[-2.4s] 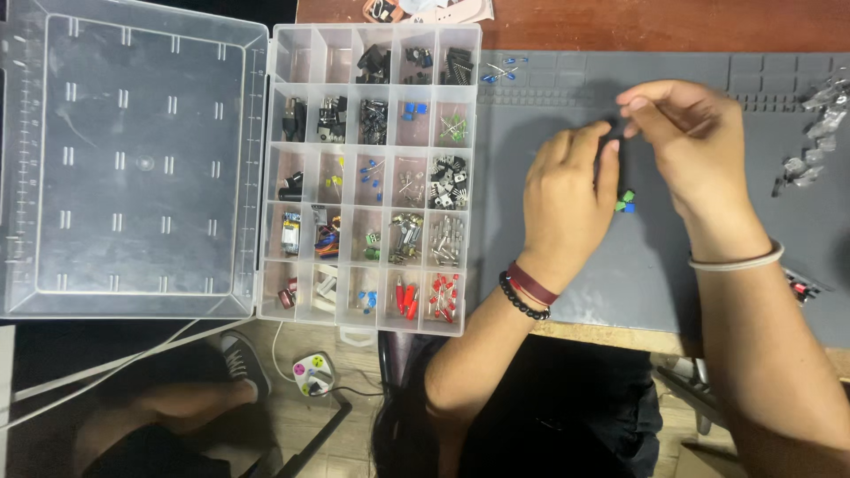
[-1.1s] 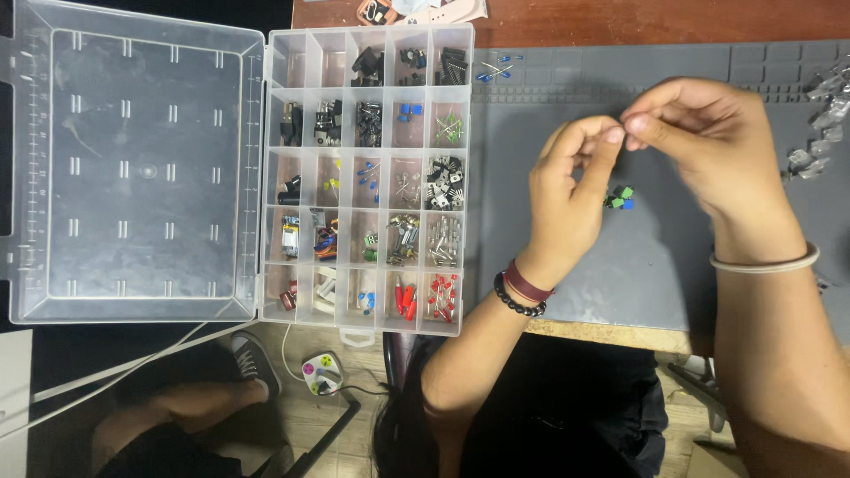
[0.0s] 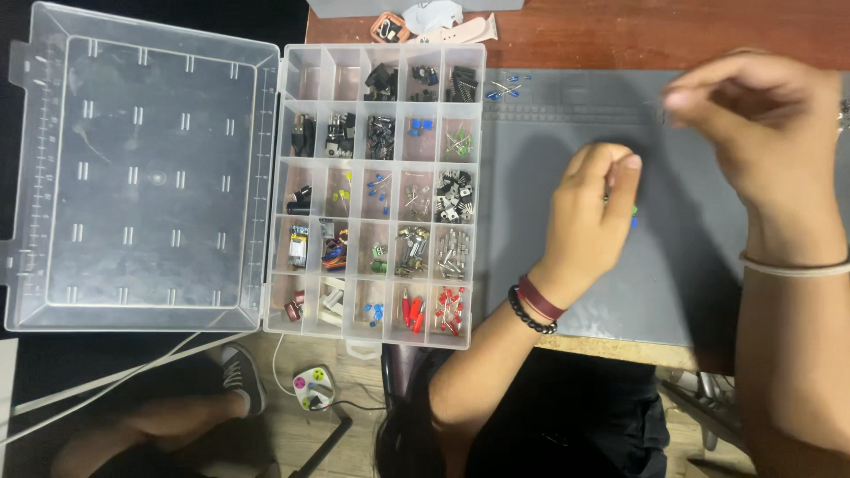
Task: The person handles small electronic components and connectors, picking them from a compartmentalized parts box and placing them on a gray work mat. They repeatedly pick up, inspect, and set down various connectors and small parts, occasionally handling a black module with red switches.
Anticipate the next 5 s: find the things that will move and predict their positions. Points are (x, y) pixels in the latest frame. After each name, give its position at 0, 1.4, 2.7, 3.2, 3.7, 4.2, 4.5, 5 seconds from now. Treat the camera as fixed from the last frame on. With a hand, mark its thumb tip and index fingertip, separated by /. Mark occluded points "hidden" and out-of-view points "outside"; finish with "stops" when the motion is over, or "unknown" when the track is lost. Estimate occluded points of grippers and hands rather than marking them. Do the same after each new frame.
blue LED: (510, 92) (519, 89) (628, 151) (638, 137) (637, 140) (630, 142) (618, 140) (633, 143)
left hand: (630, 169)/(631, 182) (634, 208)/(628, 206) (621, 167)/(623, 170) (618, 161)/(623, 147) (618, 159)/(632, 149) (623, 162)/(624, 160) (611, 158)/(615, 162) (633, 164)/(637, 153)
right hand: (664, 104)/(678, 99) (535, 93)/(532, 100) (647, 168)/(636, 167) (630, 154)/(631, 142) (642, 141)/(642, 142) (639, 147)/(646, 153) (619, 149)/(630, 143) (637, 137)/(636, 143)

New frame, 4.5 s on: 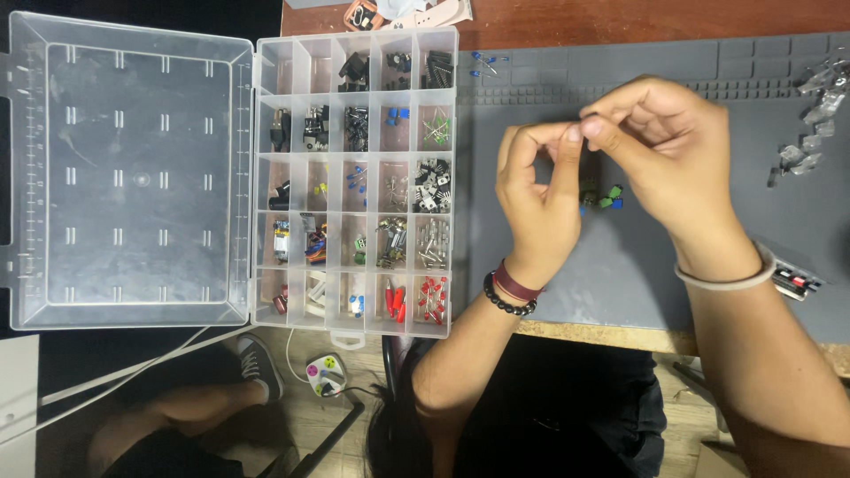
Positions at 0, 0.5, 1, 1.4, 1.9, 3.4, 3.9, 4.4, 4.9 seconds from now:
blue LED: (582, 121) (598, 124) (654, 76) (572, 54) (323, 191) hidden hidden hidden hidden
blue LED: (475, 72) (475, 72) (475, 72) (475, 72) (475, 72) (490, 74) (607, 81) (592, 111) (572, 114)
left hand: (571, 141)/(577, 145) (596, 146)/(599, 134) (581, 149)/(597, 128) (608, 172)/(607, 149) (618, 183)/(610, 176) (610, 187)/(598, 182) (596, 165)/(594, 142) (592, 140)/(594, 104) (559, 131)/(562, 112)
right hand: (584, 130)/(594, 124) (601, 117)/(600, 124) (672, 80)/(658, 79) (560, 74)/(570, 69) (333, 194)/(323, 198) (502, 81)/(496, 85) (627, 93)/(607, 94) (607, 108)/(596, 113) (589, 126)/(574, 129)

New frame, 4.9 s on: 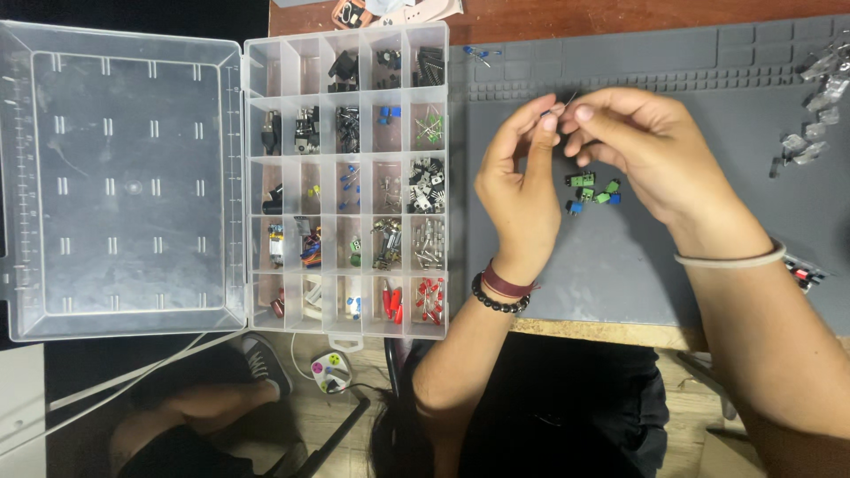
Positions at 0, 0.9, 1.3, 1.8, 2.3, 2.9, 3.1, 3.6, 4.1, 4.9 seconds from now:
blue LED: (563, 109) (572, 113) (576, 116) (585, 112) (595, 99) (322, 190) hidden hidden hidden hidden
blue LED: (483, 53) (483, 53) (483, 53) (483, 53) (483, 53) (483, 53) (483, 53) (477, 57) (470, 60) (546, 68)
blue LED: (471, 52) (471, 52) (471, 52) (471, 52) (471, 52) (471, 52) (471, 52) (471, 52) (463, 63) (528, 72)
left hand: (548, 129)/(551, 108) (571, 133)/(570, 119) (579, 136)/(576, 127) (582, 139)/(581, 126) (593, 149)/(573, 117) (608, 166)/(603, 133) (610, 171)/(603, 141) (592, 179)/(585, 180) (598, 180)/(586, 181) (596, 165)/(593, 161)
right hand: (579, 122)/(565, 125) (576, 111)/(577, 108) (577, 117)/(583, 108) (590, 111)/(587, 88) (607, 83)/(611, 76) (309, 198)/(314, 191) (325, 190)/(320, 177) (469, 69)/(475, 52) (473, 71)/(475, 73) (538, 84)/(537, 60)

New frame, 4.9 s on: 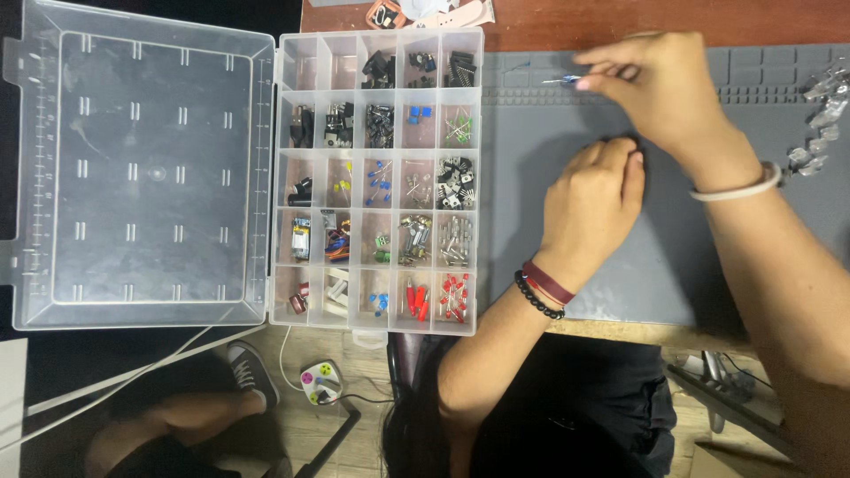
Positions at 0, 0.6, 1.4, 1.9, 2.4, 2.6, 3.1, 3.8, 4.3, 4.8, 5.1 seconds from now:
blue LED: (576, 78) (628, 120) (633, 117) (627, 124) (631, 124) (641, 126) (636, 126) (560, 138) (375, 183) hidden hidden
left hand: (635, 168)/(630, 164) (634, 143)/(617, 110) (633, 139)/(638, 134) (629, 143)/(639, 131) (634, 145)/(640, 130) (640, 147)/(645, 136) (633, 145)/(638, 134) (634, 177)/(620, 164) (641, 161)/(642, 150) (623, 166)/(625, 154) (616, 170)/(618, 163)
right hand: (577, 90)/(579, 67) (647, 115)/(634, 118) (664, 97)/(653, 82) (630, 130)/(637, 118) (636, 129)/(642, 102) (649, 125)/(645, 102) (643, 141)/(651, 122) (567, 139)/(578, 127) (382, 179)/(361, 170) (554, 54)/(552, 48) (565, 107)/(565, 93)

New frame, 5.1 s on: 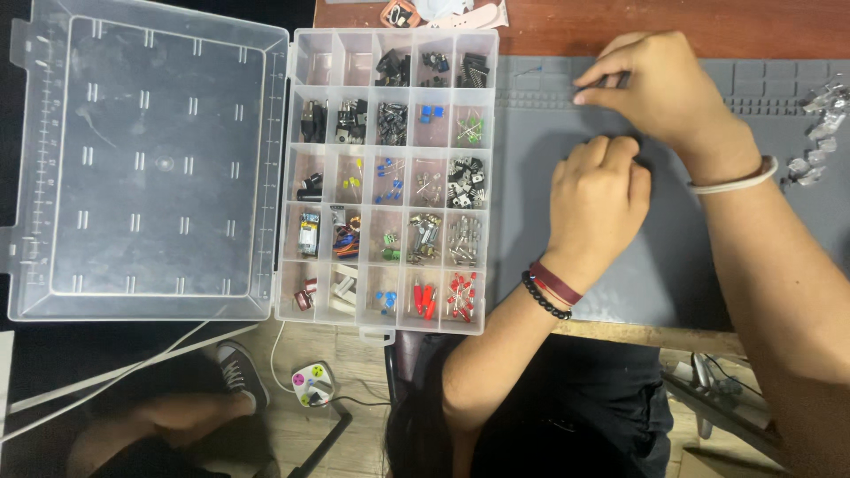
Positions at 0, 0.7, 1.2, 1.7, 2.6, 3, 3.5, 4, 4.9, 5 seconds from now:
blue LED: (579, 90) (655, 142) (653, 140) (683, 137) (666, 141) (658, 141) (669, 142) (568, 156) hidden hidden
left hand: (628, 173)/(630, 166) (659, 149)/(666, 129) (660, 152)/(659, 142) (681, 149)/(684, 150) (677, 150)/(683, 143) (675, 145)/(678, 142) (673, 150)/(678, 155) (658, 201)/(653, 184) (655, 205)/(648, 189) (660, 195)/(648, 184)
right hand: (577, 111)/(578, 97) (667, 153)/(666, 148) (686, 144)/(679, 147) (697, 146)/(687, 146) (682, 146)/(687, 132) (679, 144)/(674, 145) (686, 146)/(681, 158) (584, 151)/(580, 146) (522, 63)/(518, 55) (534, 72)/(529, 59)

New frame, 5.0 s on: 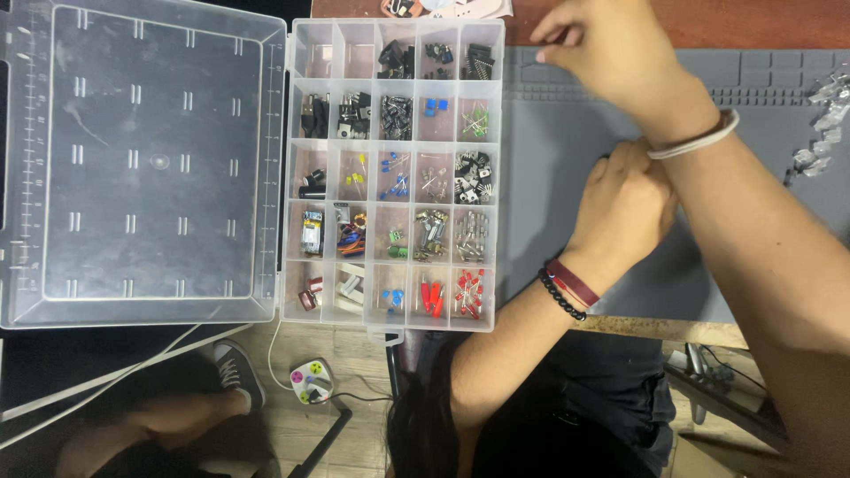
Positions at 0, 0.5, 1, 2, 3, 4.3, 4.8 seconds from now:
small blue LED: (542, 56) (588, 35) (674, 116) (684, 129) (690, 136) (693, 96) (404, 168)
left hand: (673, 189)/(660, 178) (664, 183)/(668, 177) (682, 156)/(688, 145) (703, 144)/(706, 130) (698, 142)/(703, 136) (675, 151)/(673, 125) (664, 154)/(684, 145)
right hand: (543, 64)/(538, 50) (603, 54)/(596, 50) (692, 117)/(688, 114) (687, 135)/(702, 124) (710, 134)/(707, 140) (718, 95)/(724, 111) (429, 173)/(423, 184)

